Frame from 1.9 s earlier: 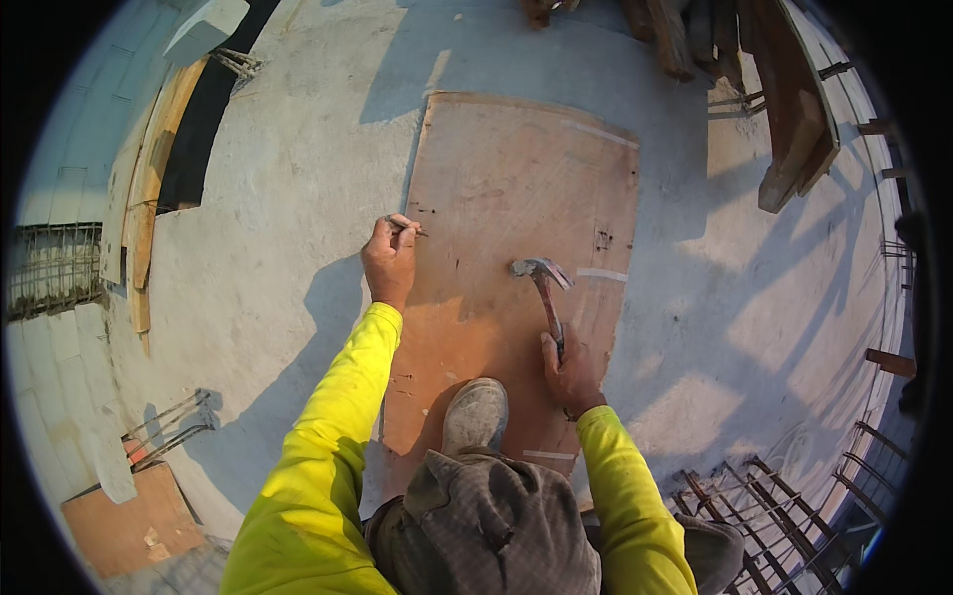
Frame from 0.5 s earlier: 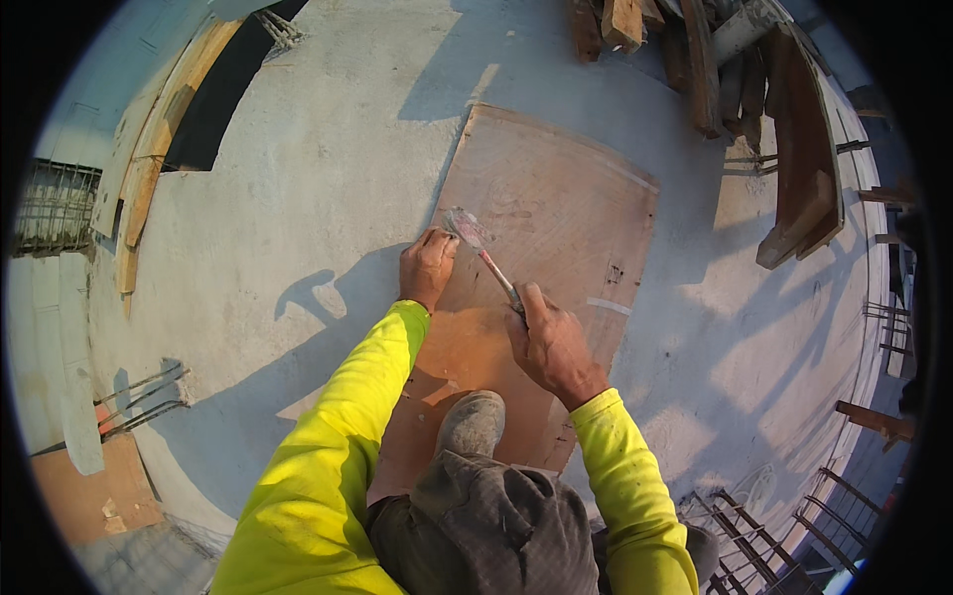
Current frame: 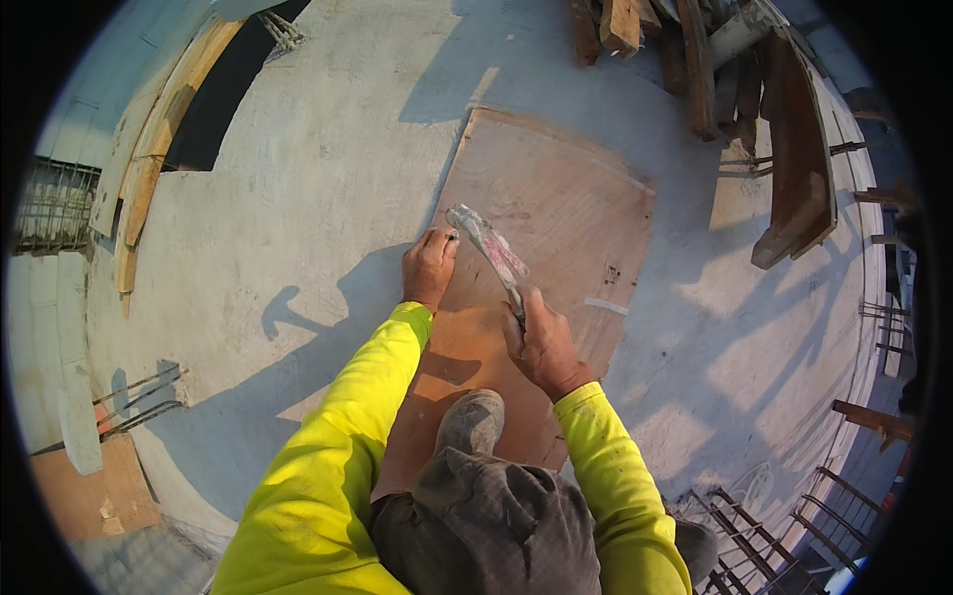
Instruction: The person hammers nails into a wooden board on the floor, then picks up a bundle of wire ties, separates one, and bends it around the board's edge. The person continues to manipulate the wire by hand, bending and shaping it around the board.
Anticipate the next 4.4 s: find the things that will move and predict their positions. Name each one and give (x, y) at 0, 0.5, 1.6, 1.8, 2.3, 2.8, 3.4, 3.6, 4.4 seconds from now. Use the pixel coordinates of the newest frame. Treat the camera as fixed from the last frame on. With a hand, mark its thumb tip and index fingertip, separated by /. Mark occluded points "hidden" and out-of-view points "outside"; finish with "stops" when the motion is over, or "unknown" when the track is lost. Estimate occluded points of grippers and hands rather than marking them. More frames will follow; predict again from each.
claw hammer: (503, 271) (542, 301) (564, 337) (606, 341) (655, 412) (656, 440) stops
large steel nail: (453, 237) (459, 262) (391, 196) (553, 339) (665, 418) (684, 463) hidden hidden hidden
left hand: (451, 241)/(448, 234) (461, 257)/(463, 250) (381, 185)/(394, 185) (533, 303)/(536, 300) (489, 362)/(481, 340) outside outside outside outside
right hand: (509, 304)/(520, 289) (538, 341)/(547, 337) (556, 365)/(554, 371) (589, 351)/(586, 350) (641, 421)/(644, 425) (630, 517)/(643, 495) outside outside outside

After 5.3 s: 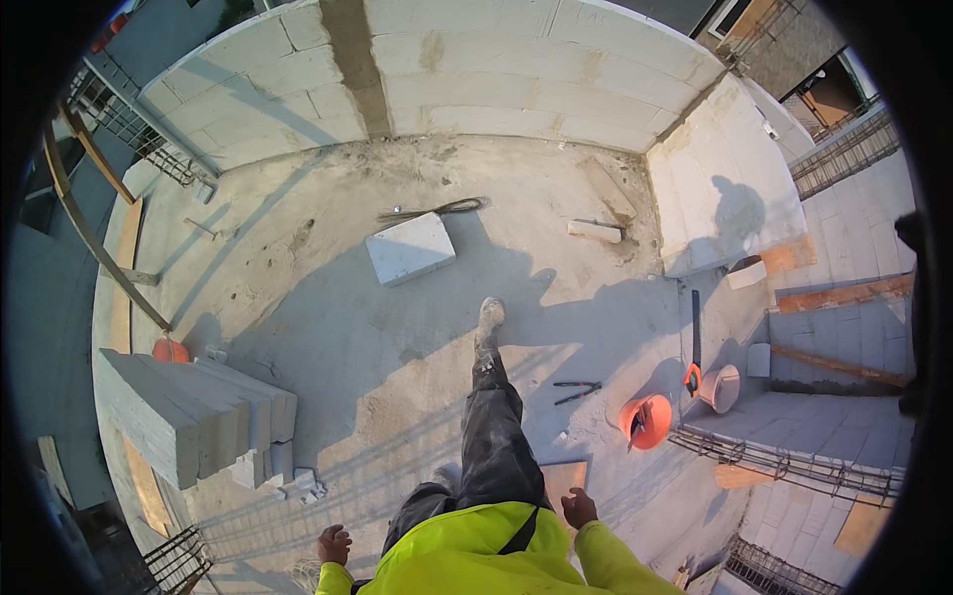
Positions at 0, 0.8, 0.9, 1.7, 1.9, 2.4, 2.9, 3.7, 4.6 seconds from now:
bundle of tie wires: (435, 211) (436, 216) (439, 216) (587, 276) (588, 396) outside outside outside outside
left hand: (340, 534)/(343, 528) (429, 485)/(427, 491) (426, 484)/(424, 490) (554, 313)/(563, 287) (561, 417)/(578, 406) outside outside outside outside
right hand: (562, 496)/(571, 488) (477, 222)/(480, 214) (477, 225)/(480, 219) (550, 304)/(574, 297) (560, 421)/(582, 411) outside outside outside outside

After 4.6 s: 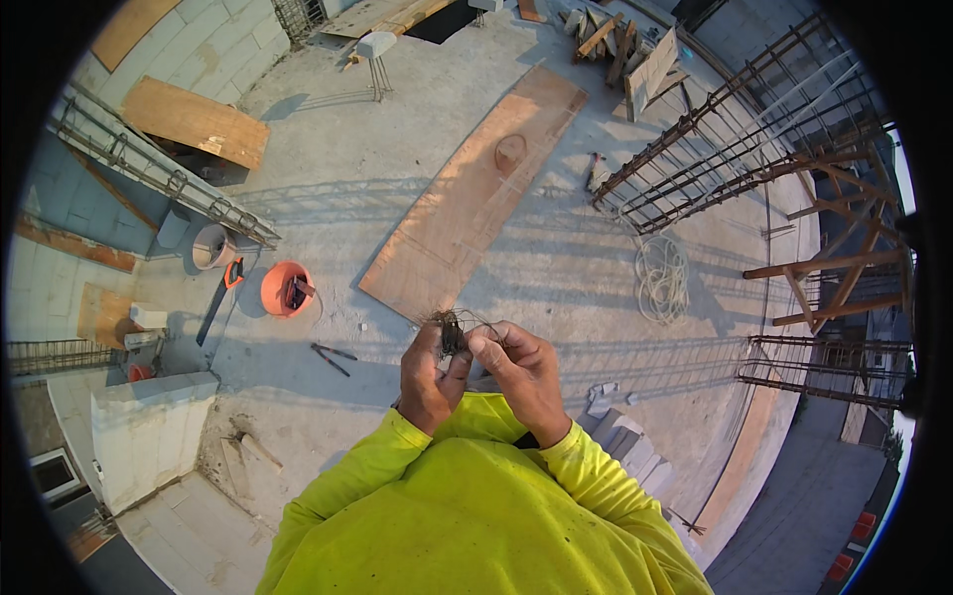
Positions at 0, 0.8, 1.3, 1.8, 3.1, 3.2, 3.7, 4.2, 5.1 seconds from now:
bundle of tie wires: (450, 336) (391, 348) (377, 393) stops
length of tie wire: (476, 320) (681, 346) (523, 366) (533, 350) (541, 360) (552, 358) (555, 356) (548, 362) (524, 392)
left hand: (463, 348)/(460, 335) (417, 356)/(412, 345) (492, 366)/(488, 328) (491, 363)/(496, 338) (483, 382)/(481, 380) (487, 382)/(485, 382) (504, 388)/(503, 385) (511, 389)/(512, 386) (494, 379)/(494, 372)
right hand: (482, 343)/(470, 345) (848, 407)/(836, 395) (547, 370)/(539, 367) (567, 357)/(564, 344) (597, 342)/(600, 333) (608, 329)/(607, 321) (597, 337)/(594, 307) (585, 337)/(604, 279) (564, 396)/(558, 390)

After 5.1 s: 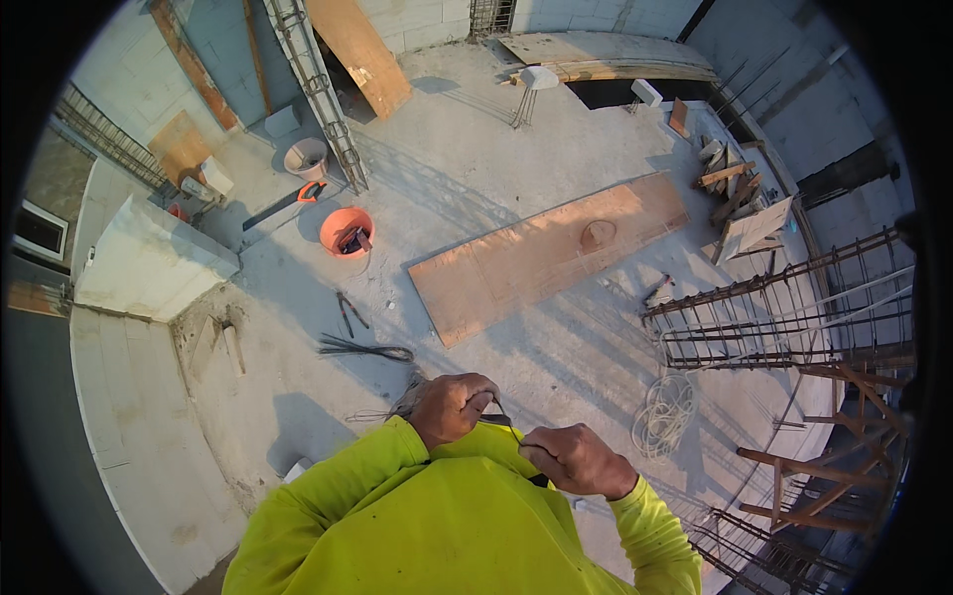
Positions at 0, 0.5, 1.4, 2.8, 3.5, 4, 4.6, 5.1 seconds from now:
length of tie wire: (506, 418) (524, 400) (530, 377) (520, 339) (495, 351) (508, 313) (470, 349) (485, 359)
left hand: (488, 393)/(491, 389) (494, 392)/(497, 386) (496, 388)/(499, 379) (436, 327)/(434, 323) (451, 337)/(448, 337) (454, 320)/(453, 321) (430, 332)/(428, 335) (432, 348)/(429, 349)
right hand: (538, 439)/(536, 431) (546, 423)/(553, 415) (561, 399)/(568, 400) (596, 389)/(599, 391) (533, 369)/(536, 355) (518, 360)/(522, 332) (512, 380)/(513, 380) (521, 376)/(522, 372)

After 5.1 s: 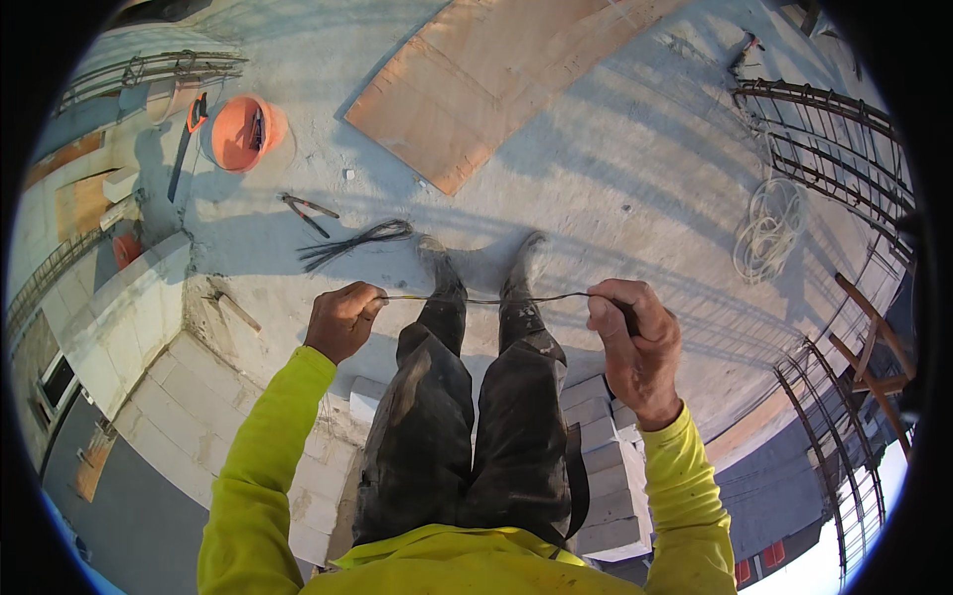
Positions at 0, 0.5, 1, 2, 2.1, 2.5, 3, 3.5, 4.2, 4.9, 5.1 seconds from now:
length of tie wire: (488, 302) (497, 268) (476, 289) (390, 333) (485, 273) (457, 316) (456, 288) (552, 298) (618, 285) (536, 318) (517, 331)
left hand: (388, 299)/(385, 299) (396, 294)/(393, 292) (378, 281)/(373, 281) (340, 270)/(326, 278) (356, 297)/(343, 303) (333, 278)/(325, 292) (334, 270)/(324, 287) (396, 316)/(387, 325) (507, 288)/(500, 276) (523, 308)/(532, 301) (503, 304)/(514, 304)
right hand: (570, 346)/(570, 331) (590, 270)/(592, 266) (571, 313)/(582, 315) (565, 440)/(571, 429) (646, 277)/(638, 297) (617, 378)/(615, 376) (646, 360)/(668, 369) (791, 265)/(772, 269) (874, 250)/(867, 218) (542, 325)/(551, 321) (523, 335)/(526, 333)

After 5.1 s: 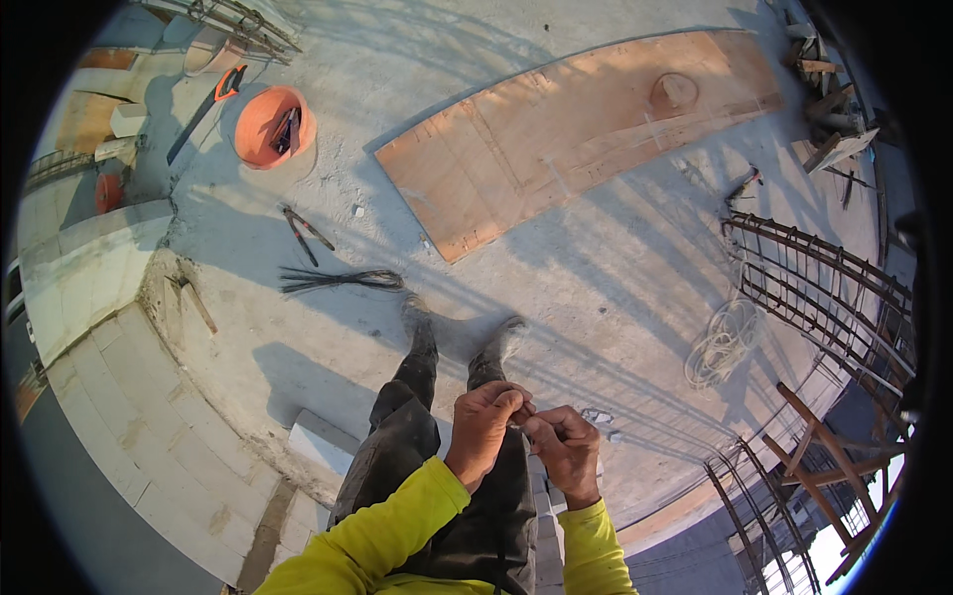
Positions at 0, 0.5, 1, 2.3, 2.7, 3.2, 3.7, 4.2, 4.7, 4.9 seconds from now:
long plywood board: (581, 129) (581, 129) (581, 129) (503, 155) (506, 158) (527, 161) (525, 145) (523, 152) stops
length of tie wire: (526, 418) (485, 402) (513, 286) (513, 240) (513, 243) (513, 240) (493, 219) (479, 212) stops
left hand: (517, 393)/(525, 394) (463, 367)/(469, 374) (442, 266)/(444, 268) (404, 226)/(420, 210) (408, 232)/(416, 216) (439, 235)/(438, 217) (408, 201)/(404, 189) (411, 213)/(408, 207) (416, 218)/(416, 214) (418, 220)/(417, 214)
right hand: (531, 423)/(532, 421) (501, 420)/(493, 404) (517, 297)/(515, 288) (519, 225)/(512, 220) (518, 228)/(511, 223) (516, 222)/(511, 215) (500, 225)/(492, 216) (489, 219)/(479, 208) stops

